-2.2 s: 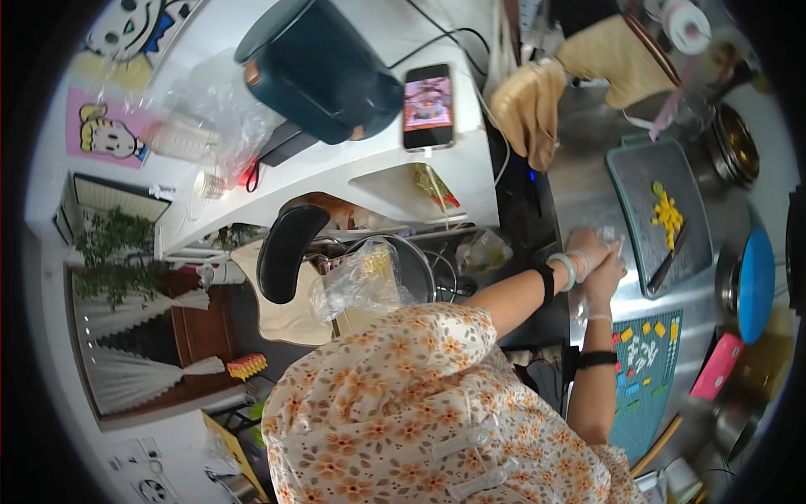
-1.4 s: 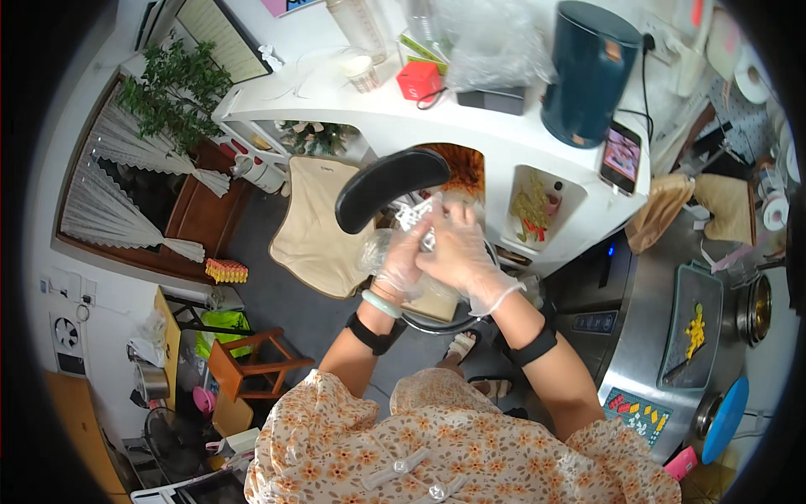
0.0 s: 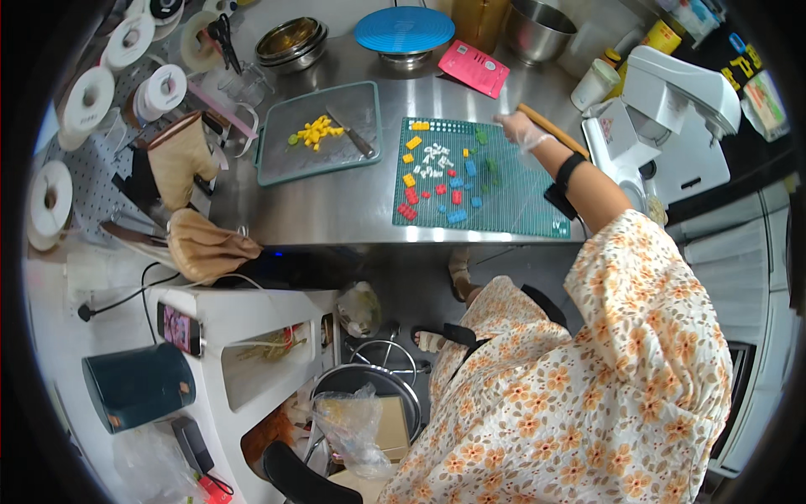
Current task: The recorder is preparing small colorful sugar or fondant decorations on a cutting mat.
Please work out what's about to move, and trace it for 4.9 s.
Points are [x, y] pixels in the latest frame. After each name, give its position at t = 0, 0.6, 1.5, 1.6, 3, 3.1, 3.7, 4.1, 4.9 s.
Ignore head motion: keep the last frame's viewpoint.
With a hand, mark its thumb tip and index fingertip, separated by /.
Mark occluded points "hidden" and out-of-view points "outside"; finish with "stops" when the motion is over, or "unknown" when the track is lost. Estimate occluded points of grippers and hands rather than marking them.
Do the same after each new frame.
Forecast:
pink resealable pouch: [474, 68] [464, 70] [537, 162] [541, 168] [602, 278] [596, 281] [560, 288] [583, 240] [519, 253]
left hand: [222, 489]/[215, 490] [234, 436]/[225, 438] [470, 244]/[451, 170] [471, 246]/[452, 172] [529, 294]/[522, 295] [527, 299]/[519, 303] [484, 301]/[485, 312] [459, 298]/[468, 301] [433, 303]/[440, 308]
right hand: [487, 120]/[499, 126] [479, 72]/[481, 82] [564, 232]/[562, 207] [568, 240]/[565, 213] [601, 296]/[581, 279] [592, 306]/[570, 289] [568, 293]/[537, 294] [570, 279]/[551, 256] [578, 246]/[565, 222]

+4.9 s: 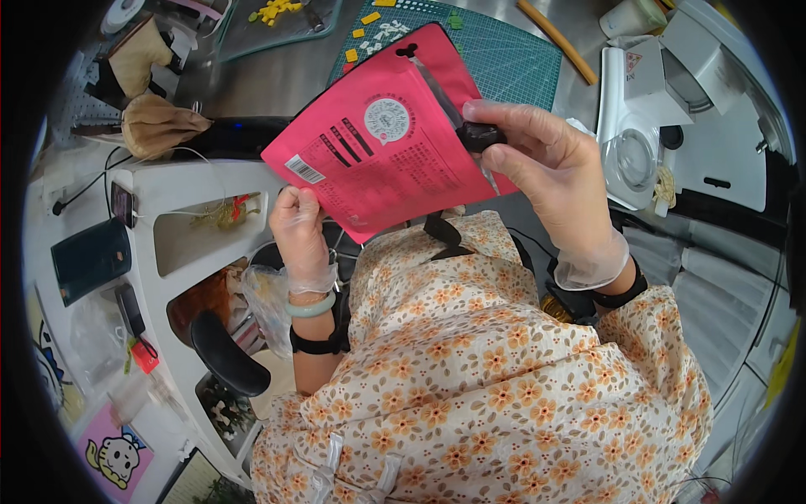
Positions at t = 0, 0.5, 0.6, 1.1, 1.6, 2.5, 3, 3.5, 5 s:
pink resealable pouch: [384, 139] [366, 211] [369, 210] [351, 173] [335, 157] [350, 171] [338, 170] [327, 165] [327, 165]
clear plastic trash bag: [324, 185] [324, 185] [324, 185] [324, 185] [324, 185] [343, 188] [355, 159] [355, 159] hidden
left hand: [305, 184]/[316, 192] [348, 252]/[352, 250] [366, 274]/[362, 269] [393, 285]/[392, 280] [374, 208]/[366, 219] [351, 211]/[341, 208] [346, 202]/[332, 203] [375, 182]/[377, 180] [350, 16]/[359, 11]
right hand: [486, 153]/[472, 112] [393, 197]/[394, 188] [394, 196]/[396, 189] [374, 171]/[374, 169] [363, 157]/[363, 153] [371, 153]/[364, 150] [351, 191]/[343, 188] [410, 202]/[401, 192] unknown

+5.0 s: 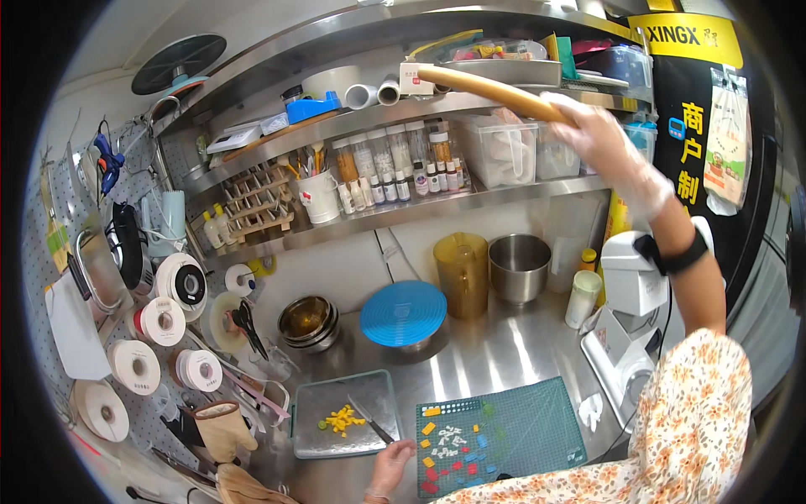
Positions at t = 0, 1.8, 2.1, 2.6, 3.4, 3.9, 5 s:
green cutting mat: [497, 435] [497, 435] [497, 435] [490, 446] [473, 457] [463, 456] [463, 456]
gray cutting board with teal rim: [345, 415] [342, 418] [320, 410] stops
crumpled white tissue: [591, 411] [591, 411] [591, 411] [591, 411] [591, 411] [573, 421] [573, 432]
left hand: [408, 452]/[411, 445] [391, 445]/[396, 432] [366, 439]/[366, 423] [399, 470]/[392, 468] [381, 479]/[378, 477] [418, 484]/[416, 477] [446, 497]/[442, 494]
right hand: [556, 135]/[549, 110] [560, 489]/[568, 461] [563, 486]/[573, 462] [561, 456]/[569, 444] [553, 460]/[560, 452] [577, 422]/[576, 414] [432, 461]/[436, 470]

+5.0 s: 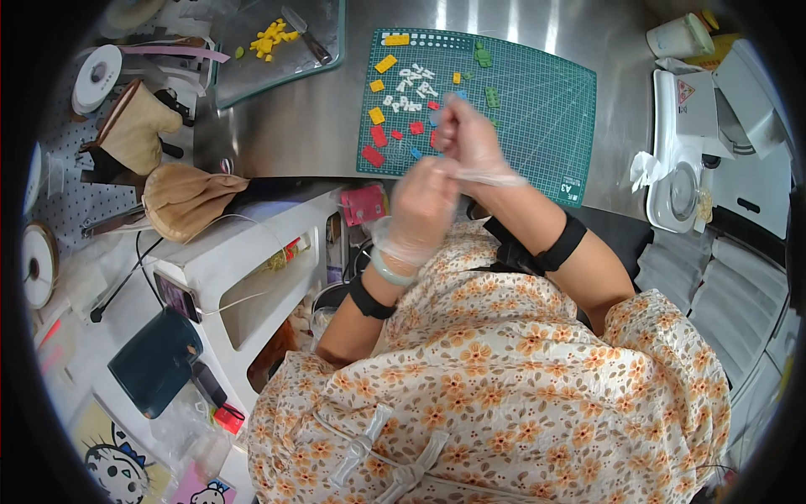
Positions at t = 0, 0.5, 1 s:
left hand: [455, 174]/[452, 165] [232, 171]/[226, 169] [252, 160]/[255, 169]
right hand: [445, 99]/[449, 118] [299, 260]/[278, 218] [285, 213]/[287, 196]

